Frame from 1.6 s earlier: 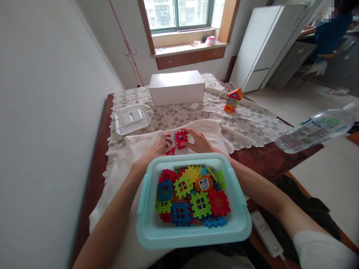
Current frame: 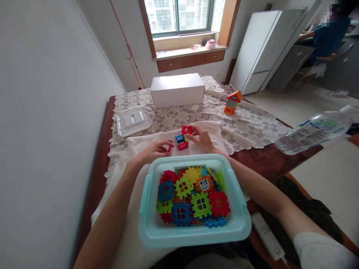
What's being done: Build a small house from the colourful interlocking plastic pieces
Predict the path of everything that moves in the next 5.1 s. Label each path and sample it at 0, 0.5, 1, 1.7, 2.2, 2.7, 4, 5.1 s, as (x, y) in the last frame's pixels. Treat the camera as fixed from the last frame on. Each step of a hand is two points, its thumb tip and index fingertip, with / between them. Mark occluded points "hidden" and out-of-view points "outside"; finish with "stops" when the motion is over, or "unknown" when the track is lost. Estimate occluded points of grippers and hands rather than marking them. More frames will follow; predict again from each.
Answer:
red square panel: (187, 130) (187, 131) (186, 132) (185, 133) (184, 137) (185, 139) (184, 138) hidden
red square panel: (170, 148) (172, 138) (173, 139) (177, 139) (178, 140) (179, 140) (177, 140) hidden
left hand: (171, 156)/(174, 149) (174, 142)/(173, 135) (177, 143)/(175, 137) (181, 145)/(181, 136) (183, 150)/(182, 135) (182, 151)/(182, 134) (181, 146)/(182, 136) (178, 142)/(179, 137)
right hand: (184, 135)/(184, 127) (185, 135)/(184, 129) (183, 137)/(183, 129) (182, 138)/(182, 131) (181, 146)/(180, 135) (181, 147)/(180, 136) (179, 141)/(180, 138) (186, 134)/(184, 134)

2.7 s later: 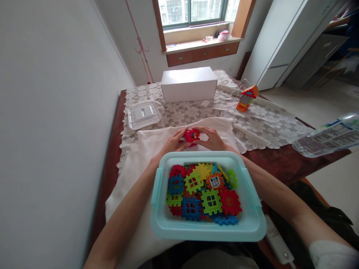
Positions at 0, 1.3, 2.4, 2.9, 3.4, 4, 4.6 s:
left hand: (192, 146)/(192, 129) (191, 141)/(191, 132) (188, 137)/(189, 132) (189, 140)/(190, 133) (189, 140)/(188, 131) (190, 141)/(185, 132) (190, 145)/(186, 132)
right hand: (191, 142)/(189, 131) (189, 135)/(189, 133) (196, 129)/(193, 129) (192, 144)/(188, 132) (192, 144)/(188, 129) stops

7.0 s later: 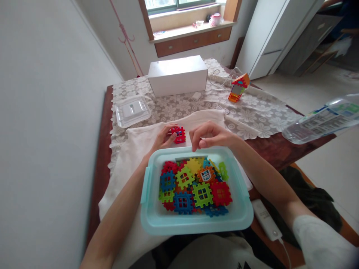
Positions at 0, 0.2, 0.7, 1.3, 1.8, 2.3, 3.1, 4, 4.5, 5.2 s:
lime green window panel: (203, 194) (203, 194) (195, 191) (193, 117) (181, 130) (180, 132) (179, 136) (179, 133) stops
left hand: (178, 134)/(179, 129) (177, 134)/(178, 129) (175, 134)/(177, 128) (175, 137)/(176, 128) (178, 138)/(177, 127) (178, 139)/(176, 128) (179, 141)/(177, 127) (180, 142)/(175, 125) (179, 138)/(176, 129) (179, 139)/(174, 128)
right hand: (200, 150)/(195, 154) (200, 200)/(191, 190) (193, 192)/(191, 193) (191, 114)/(192, 115) (179, 132)/(174, 128) unknown

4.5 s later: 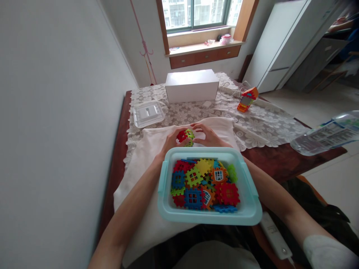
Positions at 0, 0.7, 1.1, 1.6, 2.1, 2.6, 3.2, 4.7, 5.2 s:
partly built toy house: (186, 137) (185, 137) (185, 136) (184, 136) (183, 134) (179, 130) (177, 129) (185, 135) (186, 135)
lime green window panel: (190, 134) (189, 134) (189, 134) (189, 134) (187, 132) (182, 129) (178, 126) (189, 132) (189, 132)
blue window panel: (189, 161) (188, 160) (187, 160) (195, 170) (198, 123) (193, 129) (200, 136) (183, 186) (183, 186)
orange panel with white window: (219, 175) (219, 175) (219, 175) (219, 175) (219, 175) (219, 175) (219, 175) (209, 184) (213, 199)
left hand: (190, 139)/(188, 131) (190, 140)/(186, 130) (190, 140)/(186, 130) (189, 140)/(185, 129) (189, 142)/(184, 125) (184, 132)/(175, 122) (177, 127)/(172, 122) (191, 142)/(188, 128) (190, 141)/(187, 128)
right hand: (188, 138)/(190, 133) (191, 177)/(189, 180) (196, 159)/(202, 162) (195, 159)/(203, 162) (204, 121)/(206, 123) (194, 133)/(200, 135) (207, 132)/(211, 132) (226, 172)/(216, 176) (226, 177)/(200, 179)

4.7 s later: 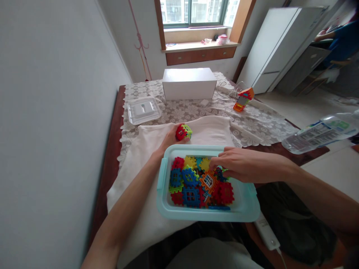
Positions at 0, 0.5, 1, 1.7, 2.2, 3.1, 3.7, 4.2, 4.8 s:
light blue triangular piece: hidden (197, 198) (197, 198) (197, 198) (197, 198) (196, 202) (189, 127) (189, 128) (189, 131)
orange panel with white window: (208, 182) (212, 197) (212, 197) (211, 194) stops
left hand: (189, 140)/(186, 127) (188, 139)/(185, 127) (188, 140)/(185, 126) (185, 131)/(179, 120) (187, 137)/(181, 121) (186, 138)/(180, 121) (187, 137)/(178, 124) (188, 136)/(182, 125) (187, 137)/(182, 126)
right hand: (225, 170)/(215, 174) (225, 175)/(199, 177) (223, 182)/(207, 173) (204, 196)/(199, 187) (202, 189)/(202, 194) (198, 198)/(198, 201) (192, 125)/(196, 125) (189, 129)/(194, 130) (188, 131)/(190, 127)

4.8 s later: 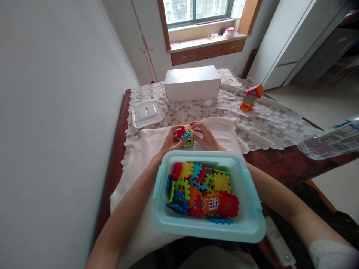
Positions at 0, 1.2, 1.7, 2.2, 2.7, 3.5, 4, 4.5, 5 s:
left hand: (188, 141)/(183, 129) (191, 147)/(185, 131) (190, 147)/(185, 130) (190, 148)/(184, 130) (190, 143)/(187, 130) (190, 145)/(185, 133) (190, 146)/(186, 135) stops
right hand: (188, 135)/(191, 130) (191, 142)/(186, 130) (191, 143)/(189, 134) (191, 142)/(193, 136) (190, 140)/(191, 135) (189, 143)/(187, 128) stops

